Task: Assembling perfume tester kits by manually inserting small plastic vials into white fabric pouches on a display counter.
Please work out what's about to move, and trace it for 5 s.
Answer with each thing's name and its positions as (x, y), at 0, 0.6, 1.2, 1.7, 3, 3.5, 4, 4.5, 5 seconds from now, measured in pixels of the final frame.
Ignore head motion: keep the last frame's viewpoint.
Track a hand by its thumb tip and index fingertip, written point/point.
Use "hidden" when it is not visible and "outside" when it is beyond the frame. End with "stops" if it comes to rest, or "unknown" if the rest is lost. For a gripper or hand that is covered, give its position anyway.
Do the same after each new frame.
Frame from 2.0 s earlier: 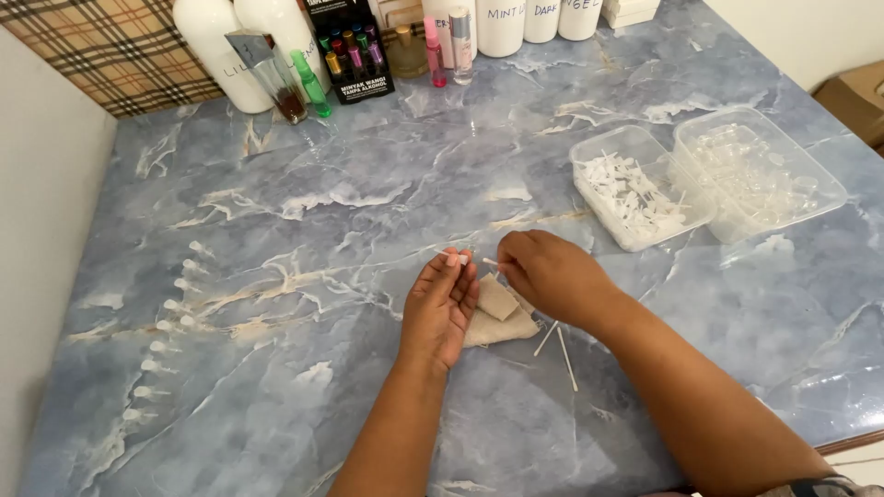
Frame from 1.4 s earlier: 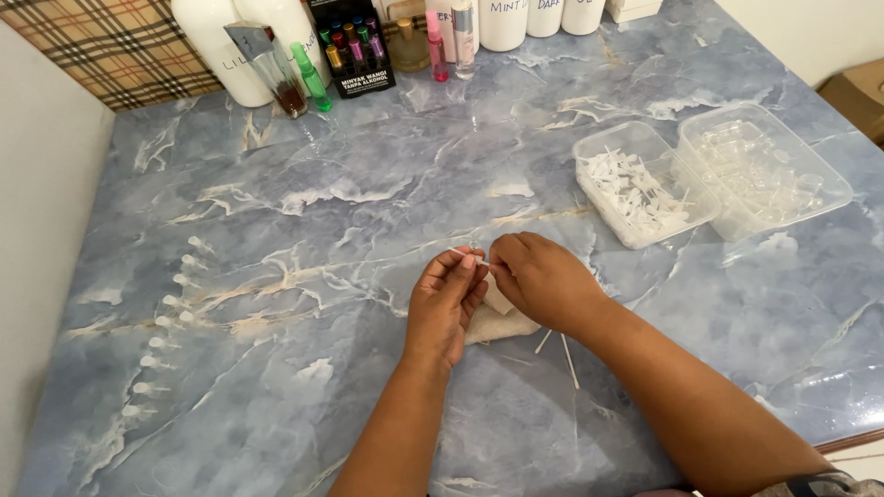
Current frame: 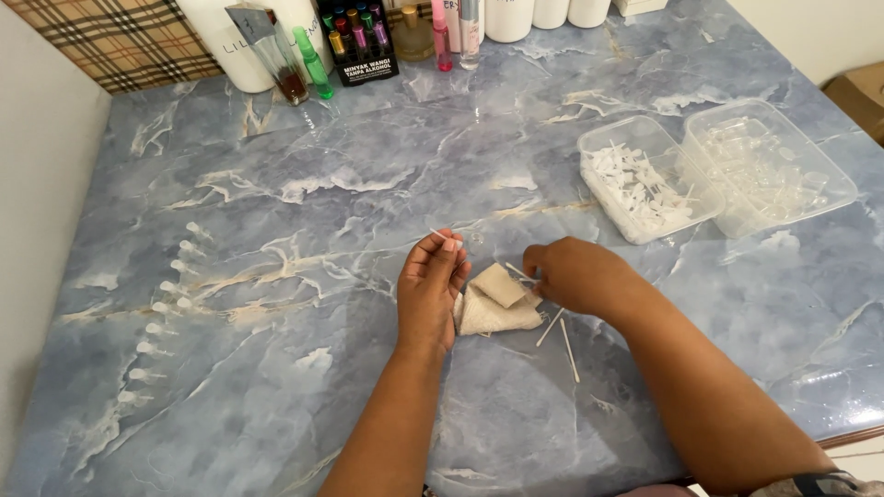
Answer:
beige cloth: (497, 304) (486, 315) (492, 277) (491, 278) (497, 306) stops
white cotton swab: (519, 272) (525, 278) (531, 286) (531, 286) hidden hidden hidden hidden hidden
white vial stopper with stem: (446, 237) (449, 235) hidden hidden (485, 244) (494, 228) (494, 238) (491, 237) (487, 236)
left hand: (450, 242)/(448, 235) (451, 239)/(450, 230) (490, 255)/(479, 234) (489, 256)/(479, 235) (483, 251)/(476, 245) (482, 267)/(462, 214) (485, 263)/(482, 237) (489, 265)/(484, 243) (480, 259)/(482, 233)
right hand: (540, 287)/(537, 277) (485, 300)/(480, 286) (499, 245)/(501, 222) (498, 248)/(500, 224) (490, 246)/(492, 234) (499, 235)/(499, 226) (500, 242)/(498, 236) (494, 246)/(490, 246) (484, 250)/(485, 229)

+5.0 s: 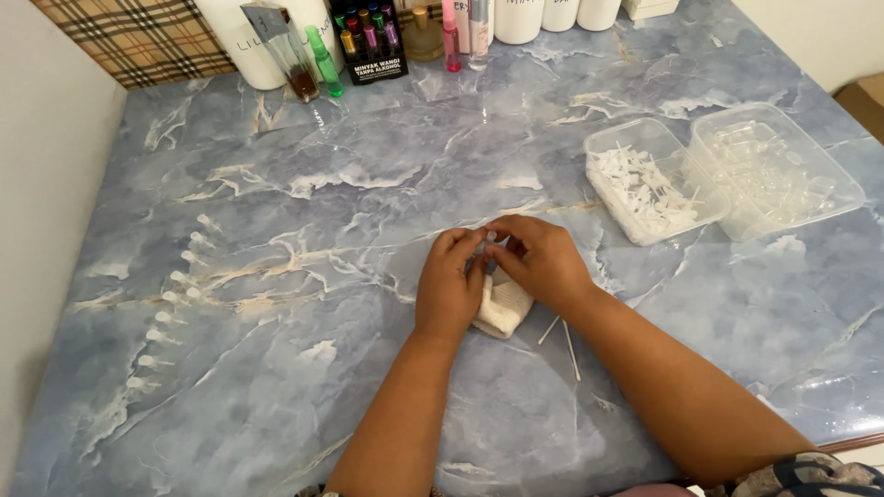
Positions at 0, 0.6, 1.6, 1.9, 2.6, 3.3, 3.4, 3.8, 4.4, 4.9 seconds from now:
white vial stopper with stem: (492, 233) (500, 211) (493, 217) (498, 208) (481, 214) (428, 248) (385, 257) (252, 284) (221, 288) (218, 288)
small clear vial: (485, 246) (494, 234) (485, 235) (487, 228) (480, 233) (428, 264) (386, 273) (259, 302) (233, 297) (229, 297)
left hand: (484, 256)/(487, 231) (498, 251)/(484, 220) (484, 248)/(479, 217) (487, 246)/(475, 213) (484, 248)/(470, 217) (430, 283)/(417, 247) (390, 292)/(375, 256) (263, 324)/(247, 291) (253, 329)/(229, 300) (256, 329)/(222, 303)
right hand: (488, 247)/(490, 227) (504, 221)/(503, 204) (496, 232)/(494, 205) (496, 230)/(497, 200) (493, 240)/(497, 195) (435, 270)/(437, 246) (401, 273)/(399, 253) (278, 297)/(275, 277) (256, 296)/(242, 282) (255, 299)/(242, 278)

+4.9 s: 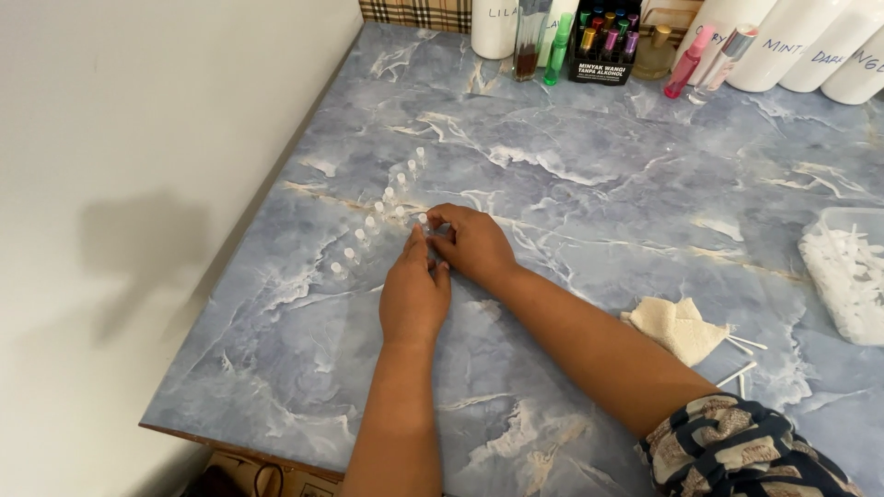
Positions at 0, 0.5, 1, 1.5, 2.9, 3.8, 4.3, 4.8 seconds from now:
left hand: (440, 267)/(415, 232) (440, 273)/(409, 240) (522, 293)/(519, 267) (691, 299)/(693, 267) (689, 308)/(692, 268) (724, 295)/(722, 261) outside outside
right hand: (435, 240)/(430, 218) (441, 242)/(437, 214) (519, 280)/(511, 256) (672, 306)/(665, 284) (677, 301)/(672, 289) (702, 297)/(687, 279) outside outside

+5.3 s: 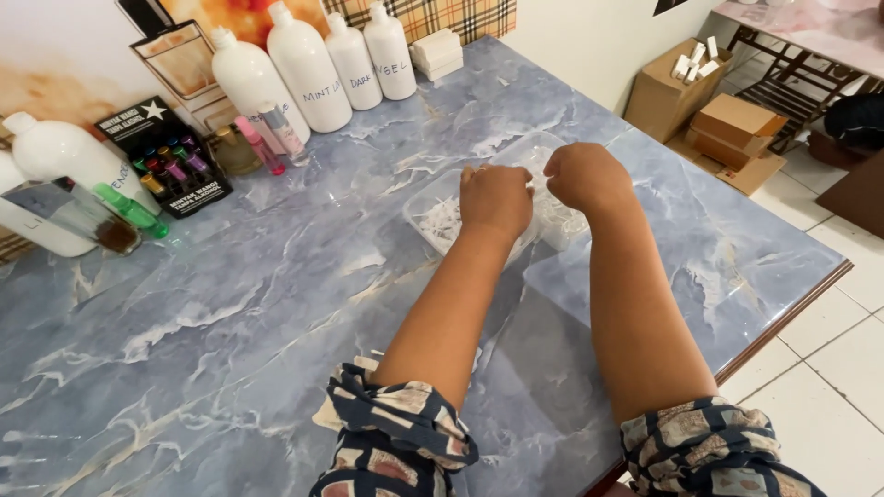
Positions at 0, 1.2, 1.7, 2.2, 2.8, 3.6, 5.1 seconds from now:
small clear vial: hidden hidden (513, 173) (427, 227) (318, 335) (320, 356) (314, 351)
left hand: (531, 189)/(528, 180) (529, 184)/(530, 154) (512, 169)/(509, 153) (422, 237)/(418, 205) (314, 351)/(304, 319) (319, 377)/(304, 348) (312, 376)/(295, 350)
right hand: (557, 184)/(553, 175) (544, 182)/(540, 174) (523, 187)/(521, 176) (440, 241)/(429, 234) (334, 338)/(329, 320) (341, 355)/(331, 338) (336, 343)/(326, 331)

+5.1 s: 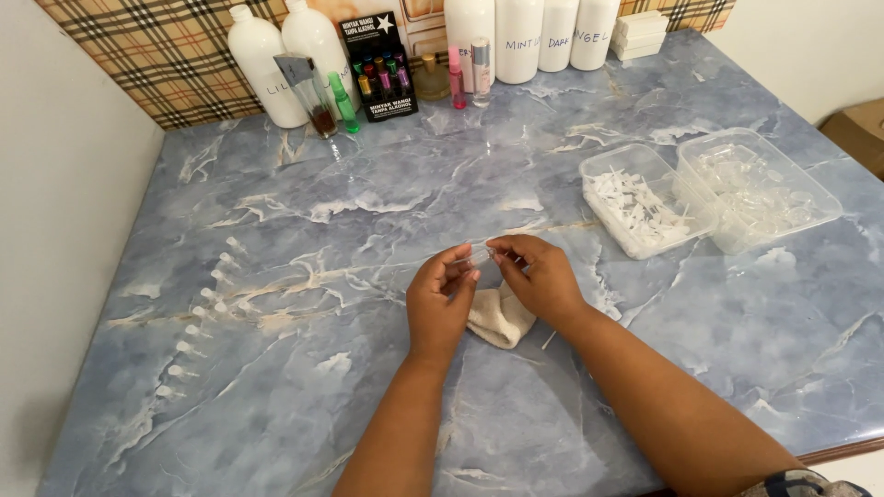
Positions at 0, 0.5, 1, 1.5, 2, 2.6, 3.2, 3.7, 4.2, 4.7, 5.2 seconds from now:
right hand: (495, 257)/(490, 243) (492, 266)/(491, 252) (492, 260)/(489, 250) (484, 269)/(481, 254) (479, 275)/(477, 262) (489, 261)/(487, 250) (494, 259)/(491, 246) (493, 257)/(491, 245) (488, 261)/(487, 243) (485, 269)/(484, 255) (487, 260)/(485, 245)

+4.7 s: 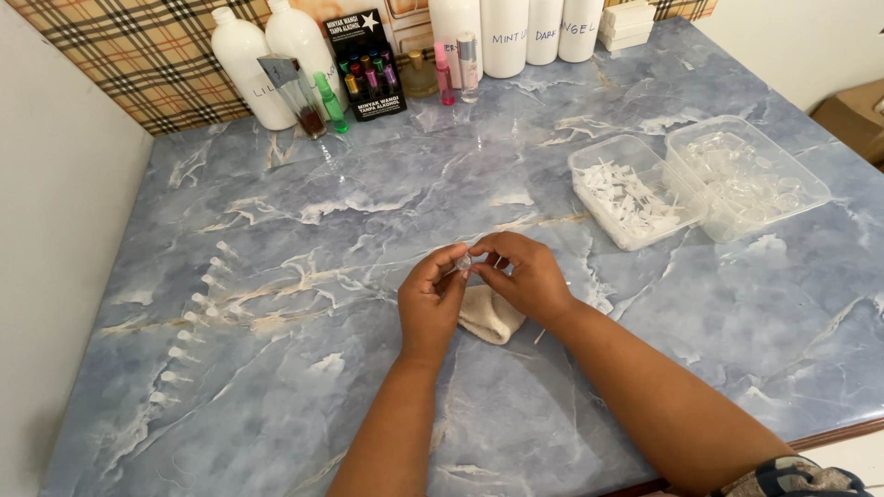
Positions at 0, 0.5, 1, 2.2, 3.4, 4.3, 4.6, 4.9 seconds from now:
beige cloth: (490, 315) (490, 315) (490, 315) (483, 308) (473, 271) stops
small clear vial: (466, 261) (464, 250) (467, 254) (457, 252) (454, 247) (457, 253) (459, 250) (450, 247)
left hand: (465, 272)/(462, 247) (469, 269)/(449, 236) (471, 271)/(458, 240) (464, 265)/(451, 241) (461, 261)/(447, 236) (469, 268)/(453, 241) (463, 264)/(454, 240) (452, 260)/(440, 239)
right hand: (475, 266)/(473, 252) (477, 257)/(474, 242) (477, 263)/(474, 246) (495, 292)/(510, 287) (474, 259)/(467, 250) (473, 259)/(465, 254) (475, 255)/(468, 247) (470, 264)/(463, 260)

